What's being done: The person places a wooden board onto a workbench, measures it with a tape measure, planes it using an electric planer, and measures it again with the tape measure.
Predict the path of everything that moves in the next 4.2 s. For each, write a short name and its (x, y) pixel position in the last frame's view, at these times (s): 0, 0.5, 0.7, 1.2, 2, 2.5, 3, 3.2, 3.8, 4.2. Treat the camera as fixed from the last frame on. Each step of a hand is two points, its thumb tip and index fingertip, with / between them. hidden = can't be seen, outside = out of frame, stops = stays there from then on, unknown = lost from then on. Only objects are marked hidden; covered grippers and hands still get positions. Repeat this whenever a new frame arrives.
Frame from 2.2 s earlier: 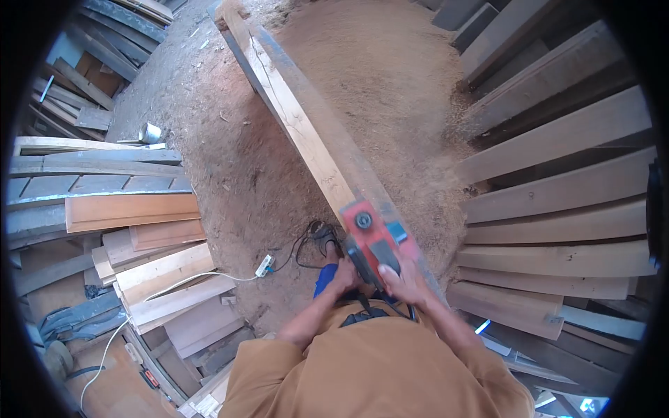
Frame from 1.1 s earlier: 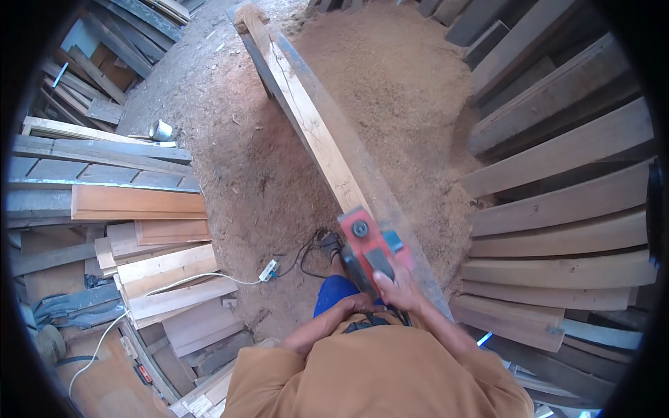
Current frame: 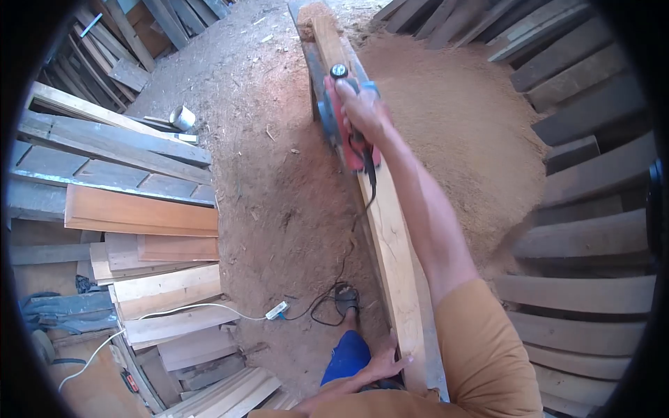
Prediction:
red electric planer: (349, 120) (362, 132) (404, 226) (424, 339) (354, 78) (396, 171) (350, 75) (358, 95) (418, 336) (399, 238)
long pale wooden board: (376, 193) (386, 219) (390, 159) (406, 232) (368, 145) (373, 111) (369, 138) (376, 166) (391, 205) (380, 160)
left hand: (411, 359)/(405, 332) (410, 360)/(400, 336) (408, 354)/(405, 338) (374, 343)/(387, 347) (404, 303)/(384, 285) (405, 301)/(388, 282) (403, 303)/(385, 290) (403, 303)/(384, 286) (359, 332)/(374, 328) (356, 331)/(363, 330)
right hand: (339, 83)/(343, 106) (355, 98)/(359, 119) (397, 199)/(396, 218) (423, 361)/(423, 348) (347, 44)/(347, 58) (393, 158)/(394, 178) (341, 44)/(343, 60) (351, 63)/(353, 80) (419, 363)/(416, 352) (389, 221)/(388, 234)

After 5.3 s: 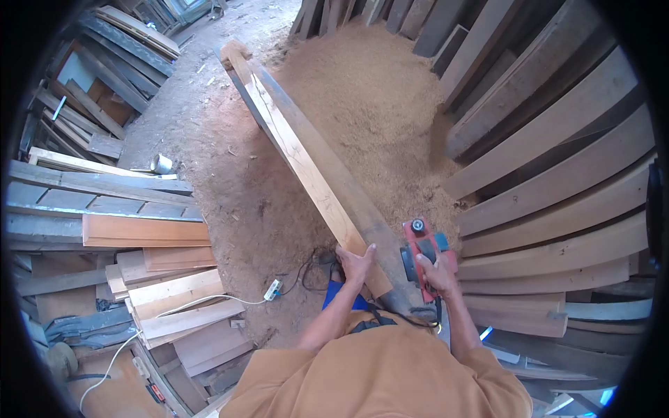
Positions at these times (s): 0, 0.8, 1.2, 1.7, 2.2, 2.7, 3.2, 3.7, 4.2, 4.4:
red electric planer: (426, 256) (398, 264) (393, 266) (392, 359) (392, 359) (392, 359) (395, 268) (411, 270) (383, 262) (373, 275)
long pale wooden board: (301, 162) (274, 183) (268, 186) (286, 181) (292, 127) (293, 134) (294, 193) (310, 187) stops
left hand: (372, 248)/(342, 246) (317, 282)/(294, 272) (313, 292)/(312, 271) (278, 272)/(305, 244) (216, 243)/(240, 207) (220, 240)/(250, 202) (344, 274)/(331, 260) (369, 259)/(342, 254) (342, 263)/(353, 257) (352, 271)/(362, 266)
right hand: (420, 258)/(421, 260) (394, 270)/(397, 277) (390, 268)/(398, 260) (423, 309)/(376, 256) (420, 348)/(352, 234) (414, 346)/(351, 248) (409, 275)/(417, 256) (408, 267)/(410, 260) (391, 271)/(390, 271) (377, 287)/(376, 285)

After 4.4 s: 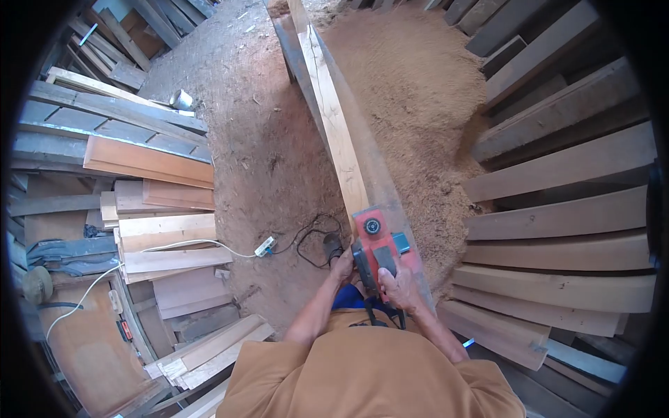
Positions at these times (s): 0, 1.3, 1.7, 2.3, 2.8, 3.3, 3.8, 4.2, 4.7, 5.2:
red electric planer: (382, 253) (339, 164) (362, 245) (338, 147) (363, 246) (343, 161) (372, 232) (363, 198) (350, 168) (350, 208)
long pale wooden board: (339, 141) (330, 114) (340, 141) (326, 99) (338, 142) (327, 111) (338, 139) (333, 128) (332, 115) (336, 135)
left hand: (355, 245)/(366, 242) (360, 254)/(363, 247) (360, 255)/(364, 252) stops
right hand: (383, 267)/(381, 264) (327, 154)/(332, 162) (360, 256)/(363, 251) (326, 132)/(334, 138) (363, 261)/(366, 248) (331, 147)/(344, 141) (371, 249)/(374, 237) (360, 202)/(369, 193) (342, 156)/(345, 170) (342, 215)/(351, 208)

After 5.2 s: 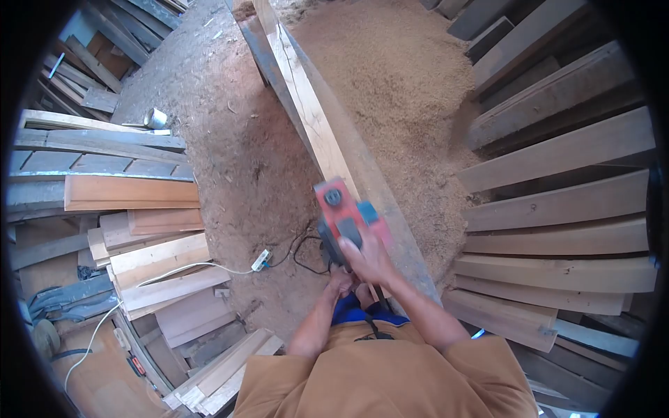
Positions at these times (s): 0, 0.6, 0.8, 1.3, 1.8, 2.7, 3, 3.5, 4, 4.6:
red electric planer: (347, 225) (375, 185) (419, 216) (406, 244) (397, 251) stops
long pale wooden board: (321, 141) (324, 143) (320, 137) (296, 149) (275, 159) (275, 159) (276, 152) (273, 142) stops
yellow and black tape measure: (432, 329) (432, 329) (432, 329) hidden hidden hidden (459, 277) (327, 180) (303, 101) (304, 101)
left hand: (363, 267)/(367, 265) (354, 257)/(353, 255) (364, 246)/(341, 241) (334, 271)/(327, 252) (292, 274)/(309, 265) (293, 263)/(305, 256) (292, 238)/(276, 222) (326, 193)/(327, 182) (249, 136)/(249, 138) (249, 131)/(246, 135)
right hand: (342, 241)/(349, 228) (380, 168)/(376, 179) (421, 215)/(418, 218) (412, 245)/(408, 247) (397, 252)/(395, 261) (422, 322)/(434, 313) (466, 274)/(456, 276) (323, 195)/(334, 175) (310, 120)/(321, 99) (312, 122)/(321, 102)

